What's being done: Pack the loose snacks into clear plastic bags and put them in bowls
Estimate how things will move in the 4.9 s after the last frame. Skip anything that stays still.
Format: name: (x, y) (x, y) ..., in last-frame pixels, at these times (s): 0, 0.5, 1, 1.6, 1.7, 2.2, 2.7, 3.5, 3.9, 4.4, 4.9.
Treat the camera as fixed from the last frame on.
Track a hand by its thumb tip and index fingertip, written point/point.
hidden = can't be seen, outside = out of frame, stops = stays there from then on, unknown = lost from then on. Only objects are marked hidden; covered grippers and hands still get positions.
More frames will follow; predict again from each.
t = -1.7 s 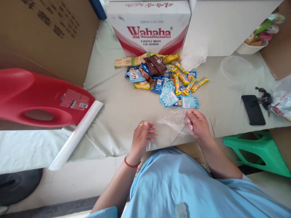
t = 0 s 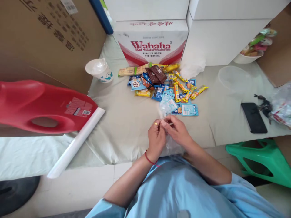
clear plastic bag: (168, 130) (156, 125) (160, 116) (160, 120) (161, 123) (163, 126) (152, 130) (162, 125) stops
white paper cup with teal print: (100, 71) (100, 71) (100, 71) (100, 71) (100, 71) (100, 71) (96, 69) (209, 31) (230, 22) (220, 32) (262, 7)
bunch of crumpled plastic bags: (99, 66) (99, 66) (99, 66) (99, 66) (99, 66) (99, 66) (95, 65) (164, 60) (198, 58) (199, 64) (199, 64)
left hand: (163, 120)/(165, 127) (136, 114)/(139, 120) (144, 118)/(139, 114) (136, 126)/(131, 120) (132, 126)/(129, 120) (148, 126)/(150, 115) (147, 126)/(149, 116) (147, 124)/(148, 115) stops
right hand: (165, 121)/(164, 123) (180, 109)/(181, 113) (180, 101)/(181, 103) (181, 117)/(182, 110) (180, 118)/(181, 110) (184, 100)/(184, 99) (102, 74)/(99, 76) (206, 49)/(212, 54) (209, 52)/(215, 52) (211, 56)/(219, 55) (225, 52)/(234, 51)

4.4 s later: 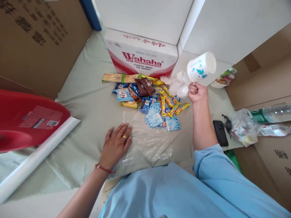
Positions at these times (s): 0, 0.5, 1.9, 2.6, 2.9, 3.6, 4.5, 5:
white paper cup with teal print: (201, 67) (227, 63) hidden hidden hidden hidden hidden hidden
light blue snack packets: (171, 124) (171, 124) (171, 124) (171, 124) (171, 124) (158, 122) (161, 124) (168, 126)
left hand: (130, 138)/(132, 128) (129, 138)/(132, 128) (127, 139)/(132, 125) (123, 146)/(125, 133) (126, 143)/(130, 132) (119, 160)/(124, 147) (119, 160)/(124, 146) (118, 152)/(123, 141)
right hand: (194, 83)/(200, 84) (204, 85)/(210, 87) (247, 73)/(245, 75) (175, 152)/(170, 145) (174, 126)/(170, 119) (153, 112)/(153, 113) (161, 124)/(160, 121) (169, 126)/(165, 123)

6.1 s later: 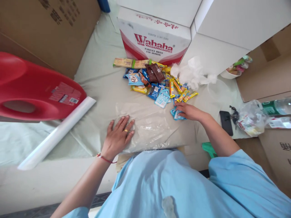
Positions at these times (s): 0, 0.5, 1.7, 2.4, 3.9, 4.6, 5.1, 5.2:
clear plastic bag: (145, 126) (145, 126) (145, 126) (147, 128) (139, 122) (139, 119) (140, 117) (145, 121)
light blue snack packets: (178, 114) (196, 109) (150, 125) stops
left hand: (132, 131)/(134, 120) (136, 130)/(138, 119) (141, 131)/(140, 117) (121, 148)/(134, 140) (135, 137)/(138, 134) (126, 116)/(127, 118) (146, 134)/(154, 127) (145, 131)/(153, 124)
right hand: (179, 114)/(177, 114) (195, 109)/(195, 106) (149, 126)/(143, 121) (172, 148)/(165, 145) (152, 117)/(150, 118) stops

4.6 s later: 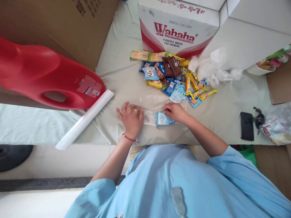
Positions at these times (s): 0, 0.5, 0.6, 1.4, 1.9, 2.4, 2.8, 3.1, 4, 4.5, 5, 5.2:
clear plastic bag: (156, 115) (158, 113) (161, 117) (166, 116) (156, 113) (163, 117) (159, 118) (163, 118) (169, 120) (157, 117) (164, 114) (174, 123)
light blue snack packets: (164, 119) (164, 119) (164, 119) (167, 120) (158, 115) (161, 116) (164, 116) (164, 117) (167, 118) (157, 117) (164, 114) (174, 123)
left hand: (141, 110)/(141, 112) (159, 130)/(167, 123) (159, 126)/(166, 120) (159, 123)/(164, 119) (158, 124)/(163, 121) (152, 110)/(152, 103) (135, 105)/(136, 103) (151, 114)/(148, 114) (167, 131)/(172, 121) (155, 136)/(161, 131) (151, 123)/(150, 119) (171, 123)/(167, 116)
right hand: (165, 112)/(163, 113) (165, 112)/(164, 114) (166, 112)/(165, 114) (165, 102)/(167, 101) (163, 120)/(159, 121) (159, 123)/(155, 123) (158, 124)/(154, 122) (163, 130)/(156, 122) (179, 122)/(180, 123) (155, 120)/(159, 117) (169, 117)/(166, 117) (180, 117)/(177, 119)

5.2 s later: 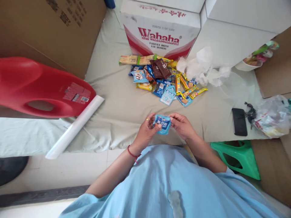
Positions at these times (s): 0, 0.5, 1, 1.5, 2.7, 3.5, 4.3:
clear plastic bag: (162, 124) (186, 113) (219, 90) hidden (220, 88) stops
light blue snack packets: (162, 124) (186, 113) (219, 90) hidden (220, 88) stops
clear plastic bag: hidden hidden hidden (217, 78) (160, 120) (162, 123) (166, 115)
left hand: (161, 124)/(158, 117) (171, 121)/(169, 116) (150, 129)/(149, 127) (149, 129)/(151, 129) (143, 115)/(145, 119) (137, 113)/(137, 116) (154, 112)/(156, 116)
right hand: (169, 118)/(168, 120) (194, 112)/(193, 106) (229, 70)/(233, 68) (220, 80)/(219, 81) (172, 118)/(171, 119) (187, 115)/(185, 109) (198, 112)/(196, 104)

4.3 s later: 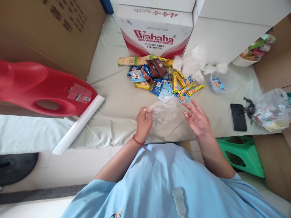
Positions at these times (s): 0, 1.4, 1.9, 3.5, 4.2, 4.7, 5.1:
light blue snack packets: (166, 91) (166, 91) (166, 91) (169, 91) (188, 88) (171, 104) (156, 123)
clear plastic bag: (164, 112) (162, 120) stops
left hand: (151, 108)/(153, 112) (151, 125)/(152, 113) (148, 129)/(149, 118) stops
right hand: (192, 107)/(191, 100) (193, 112)/(192, 116) (182, 99)/(184, 98) (169, 88)/(170, 88) (186, 92)/(189, 82) (171, 107)/(169, 97) (157, 123)/(153, 118)

